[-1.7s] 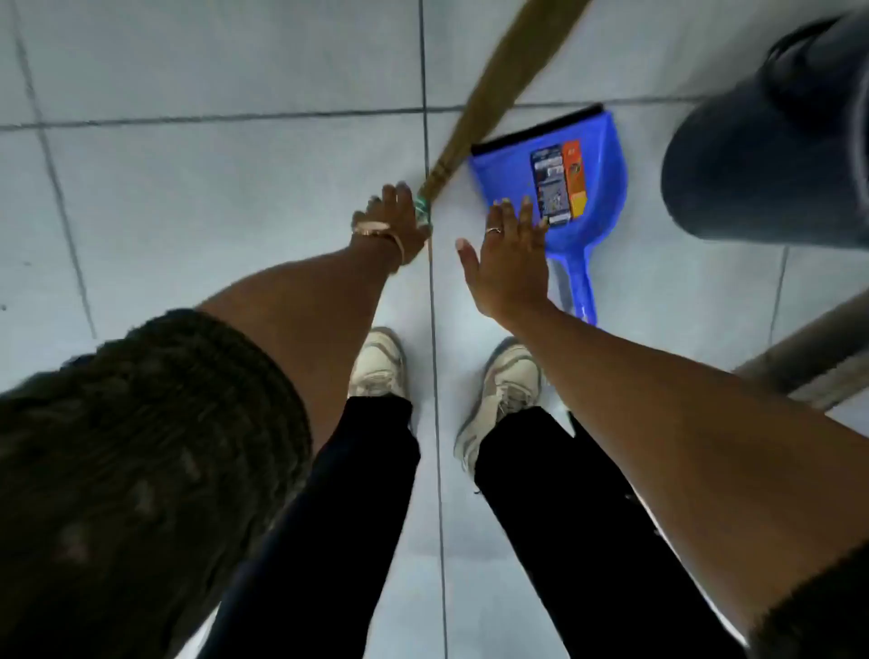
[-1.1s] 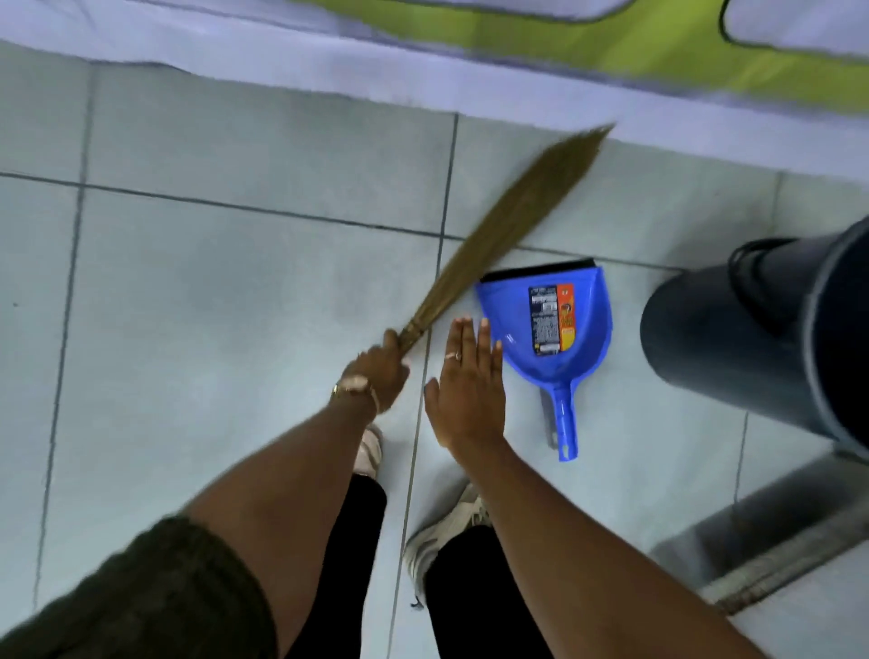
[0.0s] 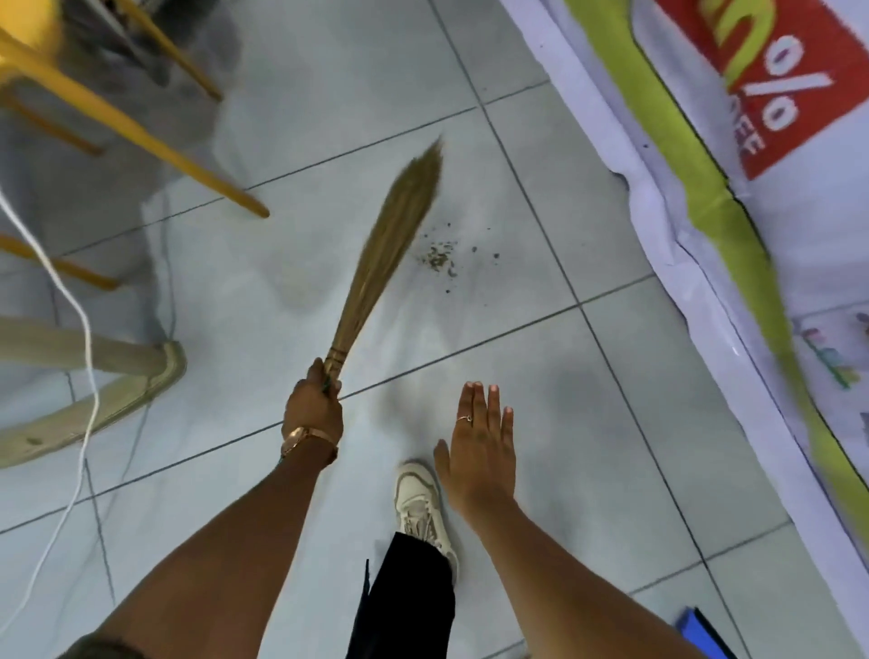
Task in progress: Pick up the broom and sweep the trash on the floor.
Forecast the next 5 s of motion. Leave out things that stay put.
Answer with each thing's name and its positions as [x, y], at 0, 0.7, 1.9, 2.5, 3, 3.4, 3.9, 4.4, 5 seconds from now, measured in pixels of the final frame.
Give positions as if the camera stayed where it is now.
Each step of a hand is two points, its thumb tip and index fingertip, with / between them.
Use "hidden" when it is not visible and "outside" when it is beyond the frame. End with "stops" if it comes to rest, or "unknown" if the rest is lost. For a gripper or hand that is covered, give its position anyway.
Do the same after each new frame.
straw broom with green wrapped handle: [334, 363] [364, 333] [420, 377] [384, 331] [459, 323] [499, 328] [448, 326] [484, 244] [455, 290]
small pile of brown debris: [439, 257] [439, 257] [439, 257] [481, 272] [483, 250] stops
left hand: [333, 380]/[318, 360] [371, 345]/[349, 337] [409, 385]/[413, 369] [370, 342]/[375, 331] [445, 337]/[451, 314] [488, 340]/[490, 315] [444, 340]/[437, 316] [482, 258]/[489, 226] [453, 310]/[462, 279]
right hand: [441, 429]/[475, 377] [448, 344]/[466, 315] [459, 380]/[483, 356] [431, 366]/[450, 340] [468, 349]/[487, 326] [526, 362]/[551, 329] [527, 356]/[548, 320] [522, 355]/[549, 318] [535, 376]/[571, 333]

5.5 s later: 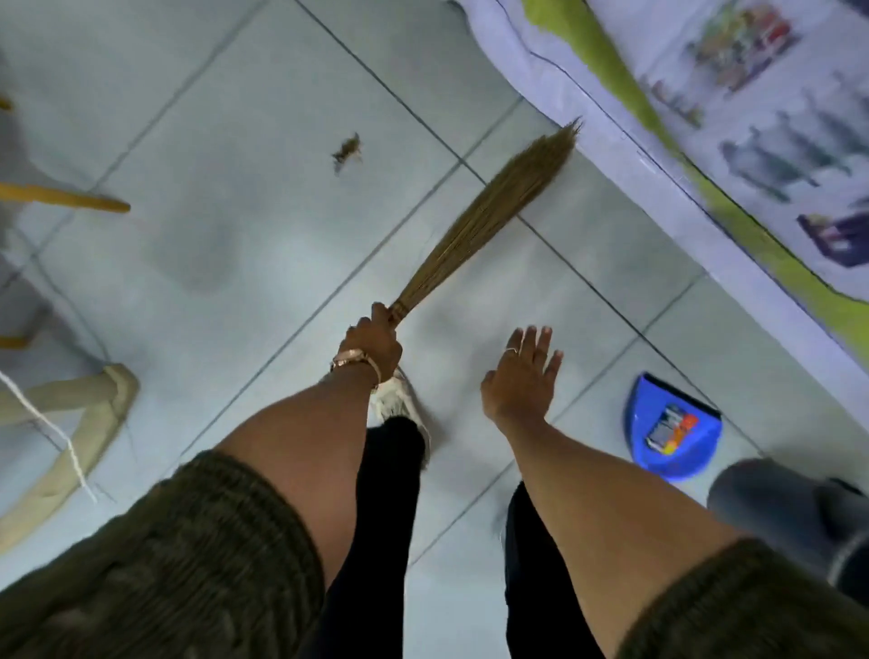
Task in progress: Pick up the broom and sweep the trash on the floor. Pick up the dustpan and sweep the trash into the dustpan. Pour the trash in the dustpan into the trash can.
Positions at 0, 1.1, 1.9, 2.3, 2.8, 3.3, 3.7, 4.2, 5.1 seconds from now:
straw broom with green wrapped handle: [396, 312] [625, 411] [255, 183] [236, 195] [276, 208] [268, 214] [278, 224] [292, 186] [680, 133]
blue plastic dustpan: [671, 432] [675, 429] [408, 206] [387, 176] [391, 162] [390, 169] [401, 173] [407, 154] [846, 332]
small pile of brown debris: [348, 151] [348, 151] [348, 151] [348, 151] [362, 158] [376, 165] [384, 168] [393, 141] [864, 270]
left hand: [390, 334]/[381, 322] [619, 419]/[615, 404] [261, 196]/[244, 191] [237, 201]/[229, 184] [267, 217]/[272, 200] [271, 225]/[264, 197] [279, 232]/[275, 210] [294, 198]/[283, 161] [664, 180]/[689, 98]
right hand: [502, 369]/[526, 328] [653, 487]/[663, 484] [438, 237]/[440, 223] [407, 193]/[414, 182] [430, 178]/[428, 154] [427, 194]/[429, 178] [444, 197]/[442, 177] [432, 200]/[444, 172] [811, 556]/[836, 547]

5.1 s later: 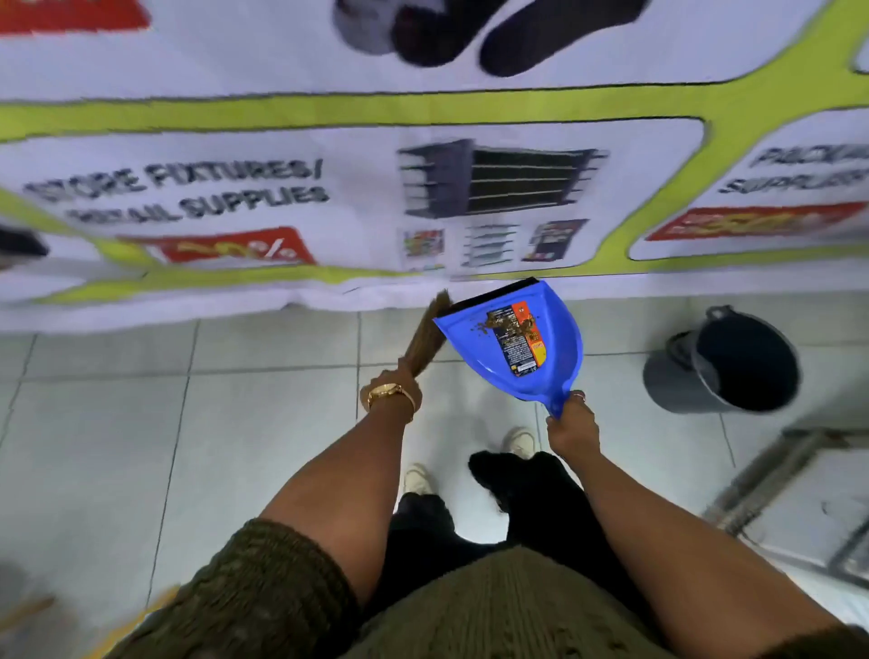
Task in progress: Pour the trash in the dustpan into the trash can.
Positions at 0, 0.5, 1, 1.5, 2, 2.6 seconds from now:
straw broom with green wrapped handle: [409, 367] [580, 356] [743, 346] [738, 358] [675, 381] [554, 407]
blue plastic dustpan: [517, 344] [797, 370] [822, 362] [803, 357] [770, 365] [649, 394]
small pile of brown debris: [502, 325] [803, 350] hidden hidden hidden hidden
right hand: [554, 421]/[564, 410] [830, 437]/[827, 435] outside [839, 397]/[840, 402] [795, 412]/[792, 419] [676, 456]/[683, 443]

